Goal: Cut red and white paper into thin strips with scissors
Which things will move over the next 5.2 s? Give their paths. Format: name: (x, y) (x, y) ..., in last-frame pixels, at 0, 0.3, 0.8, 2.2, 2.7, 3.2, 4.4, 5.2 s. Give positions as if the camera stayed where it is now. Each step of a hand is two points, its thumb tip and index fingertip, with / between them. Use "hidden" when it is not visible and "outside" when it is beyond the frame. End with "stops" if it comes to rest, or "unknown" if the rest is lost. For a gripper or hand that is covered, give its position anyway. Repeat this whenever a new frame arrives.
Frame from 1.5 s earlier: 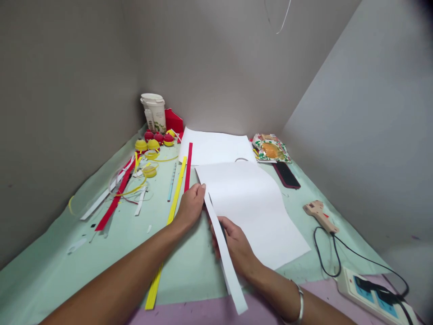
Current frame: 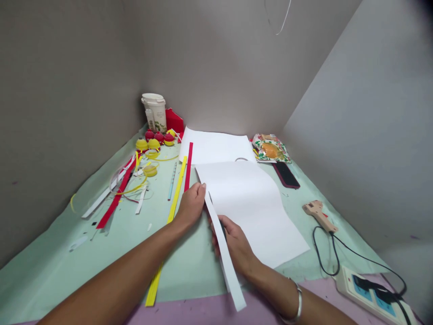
black-handled scissors: (210, 220) (210, 220) (210, 220) (217, 226) (218, 238) (219, 231) stops
left hand: (206, 184)/(201, 197) (206, 185)/(201, 197) (206, 184)/(200, 197) (203, 183)/(205, 178) (214, 176)/(213, 167) (194, 155)/(190, 154) (205, 188)/(200, 194) (205, 188)/(200, 194)
right hand: (216, 233)/(206, 224) (216, 232)/(206, 224) (216, 233)/(206, 225) (212, 231)/(206, 232) (212, 233)/(206, 237) (208, 231)/(204, 234) (214, 234)/(205, 230) (215, 232)/(205, 228)

